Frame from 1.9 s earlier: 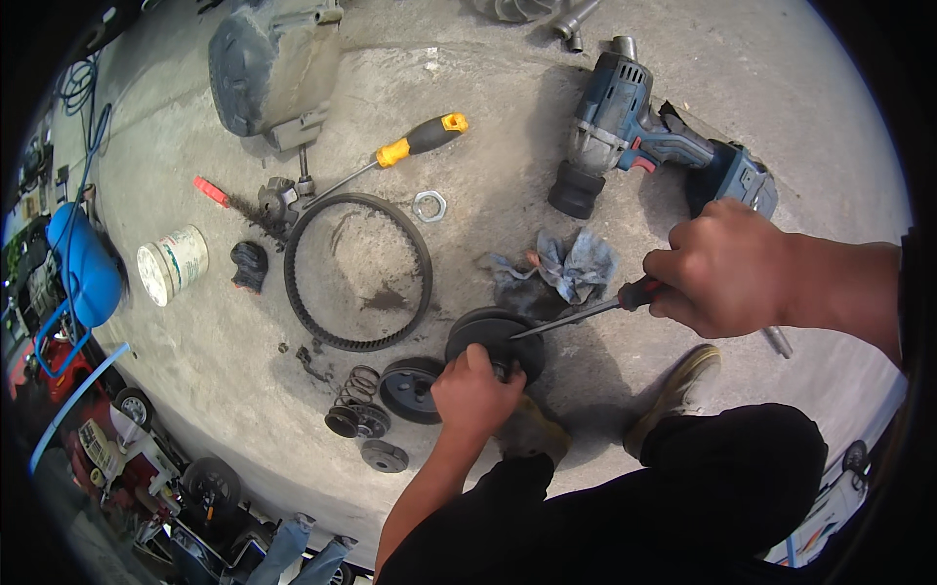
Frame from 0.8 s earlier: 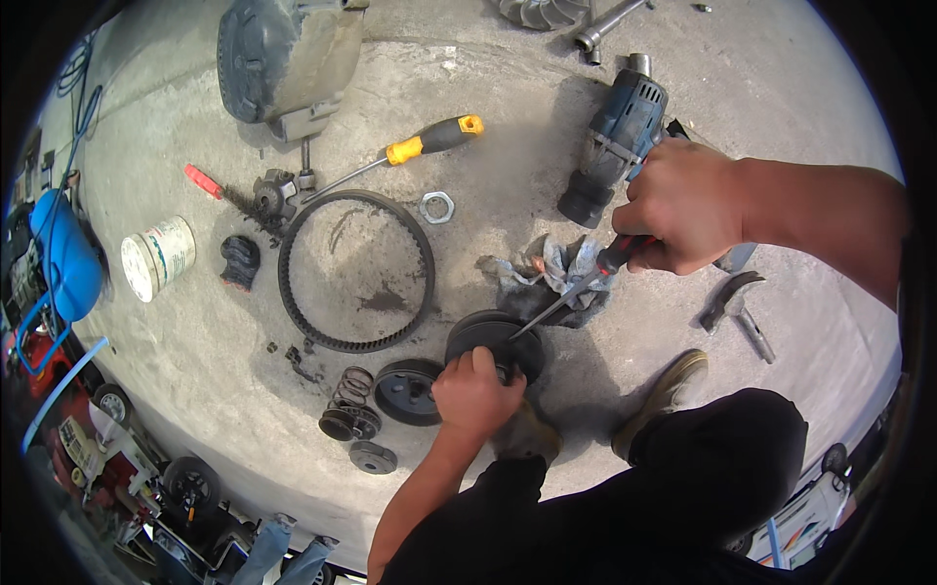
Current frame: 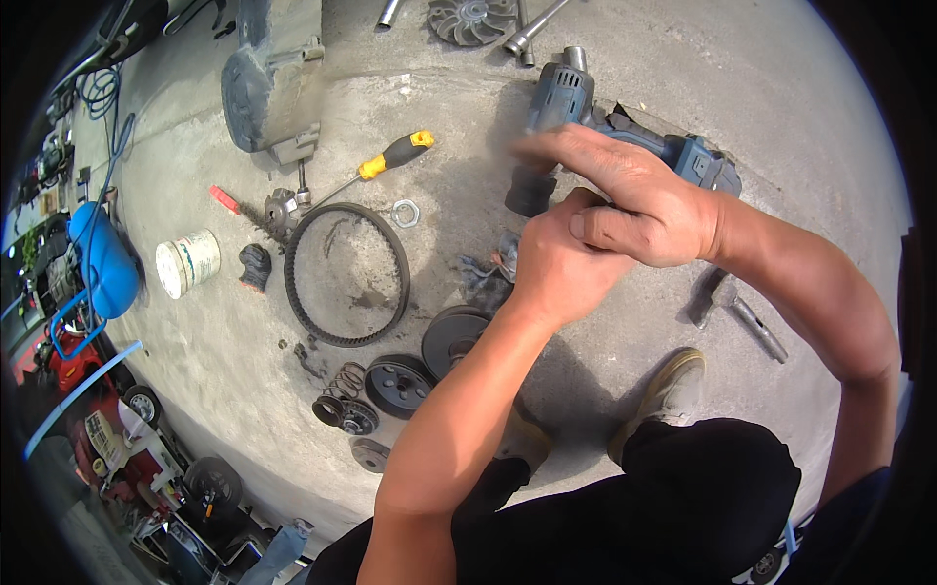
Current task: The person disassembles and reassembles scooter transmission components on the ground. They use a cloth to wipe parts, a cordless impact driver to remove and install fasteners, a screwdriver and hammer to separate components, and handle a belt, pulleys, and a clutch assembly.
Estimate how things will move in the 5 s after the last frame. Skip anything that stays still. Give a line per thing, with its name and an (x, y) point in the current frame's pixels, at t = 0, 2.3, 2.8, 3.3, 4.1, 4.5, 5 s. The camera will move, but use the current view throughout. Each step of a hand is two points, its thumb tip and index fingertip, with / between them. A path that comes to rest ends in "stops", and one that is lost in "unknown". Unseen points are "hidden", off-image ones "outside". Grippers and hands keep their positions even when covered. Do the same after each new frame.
red and black handled screwdriver: hidden (555, 266) (537, 267) (530, 264) (549, 326) (538, 360) (543, 378)
claw hammer with metal handle: (739, 307) (820, 133) (734, 169) (822, 174) (722, 310) (718, 291) (718, 291)
left hand: (624, 237)/(601, 211) (591, 234)/(567, 233) (570, 232)/(549, 233) (563, 229)/(541, 224) (614, 338)/(613, 324) (456, 380)/(433, 352) (459, 368)/(427, 338)
right hand: (583, 214)/(527, 150) (781, 112)/(794, 116) (695, 175)/(698, 159) (718, 19)/(753, 36) (716, 329)/(706, 308) (630, 360)/(639, 340) (581, 400)/(580, 382)

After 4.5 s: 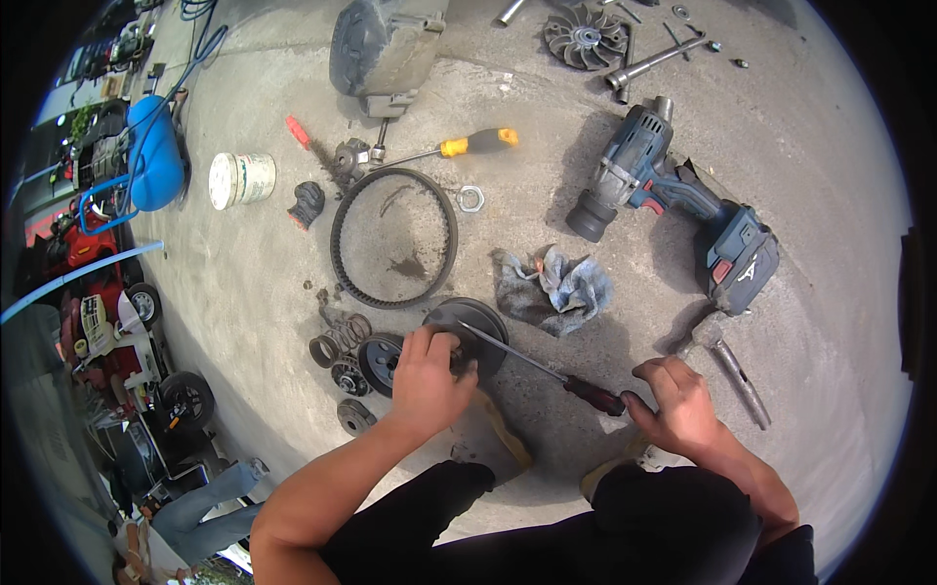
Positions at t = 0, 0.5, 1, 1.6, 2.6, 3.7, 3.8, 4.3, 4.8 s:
red and black handled screwdriver: (549, 371) (546, 391) (556, 385) (559, 375) (557, 377) hidden hidden hidden hidden
double-disc driven pulley: (467, 336) (464, 336) (464, 335) (464, 337) (463, 337) (543, 419) (551, 409) (568, 408) (560, 413)
flanged metal sleeve: (457, 358) (456, 346) (457, 340) (455, 342) (452, 346) (515, 443) (519, 424) (528, 426) (526, 411)
left hand: (467, 368)/(454, 335) (470, 359)/(451, 321) (468, 357)/(448, 326) (462, 359)/(445, 328) (467, 366)/(446, 332) (520, 462)/(512, 410) (513, 449)/(507, 384) (507, 428)/(511, 395) (518, 444)/(518, 395)
right hand: (632, 397)/(646, 381) (574, 424)/(579, 406) (580, 416)/(584, 406) (585, 403)/(589, 390) (588, 402)/(591, 389) (577, 502)/(537, 320) (573, 493)/(553, 316) (585, 494)/(585, 323) (562, 503)/(574, 340)

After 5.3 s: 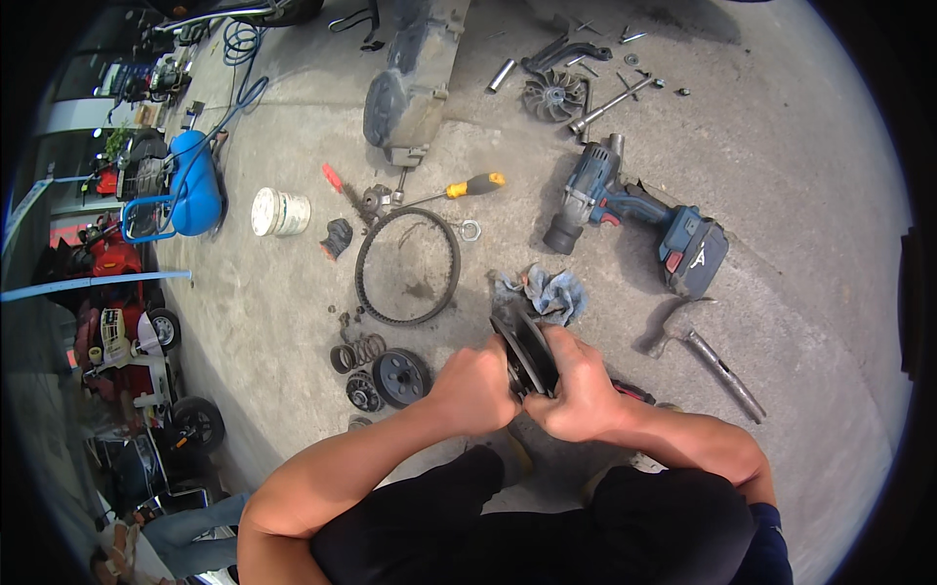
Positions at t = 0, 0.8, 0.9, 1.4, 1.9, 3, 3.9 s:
double-disc driven pulley: (526, 352) (515, 300) (515, 306) (603, 232) (590, 268) (572, 342) (579, 339)
flanged metal sleeve: (512, 380) (502, 334) (503, 339) (434, 329) (441, 349) (459, 322) (454, 314)
left hand: (517, 397)/(508, 368) (508, 354)/(485, 327) (518, 363)/(500, 336) (480, 359)/(455, 311) (479, 372)/(439, 311) (481, 342)/(457, 280) (479, 335)/(451, 287)
right hand: (523, 393)/(529, 339) (540, 334)/(539, 294) (543, 337)/(539, 298) (631, 264)/(641, 226) (617, 302)/(627, 268) (596, 348)/(601, 321) (600, 370)/(608, 338)

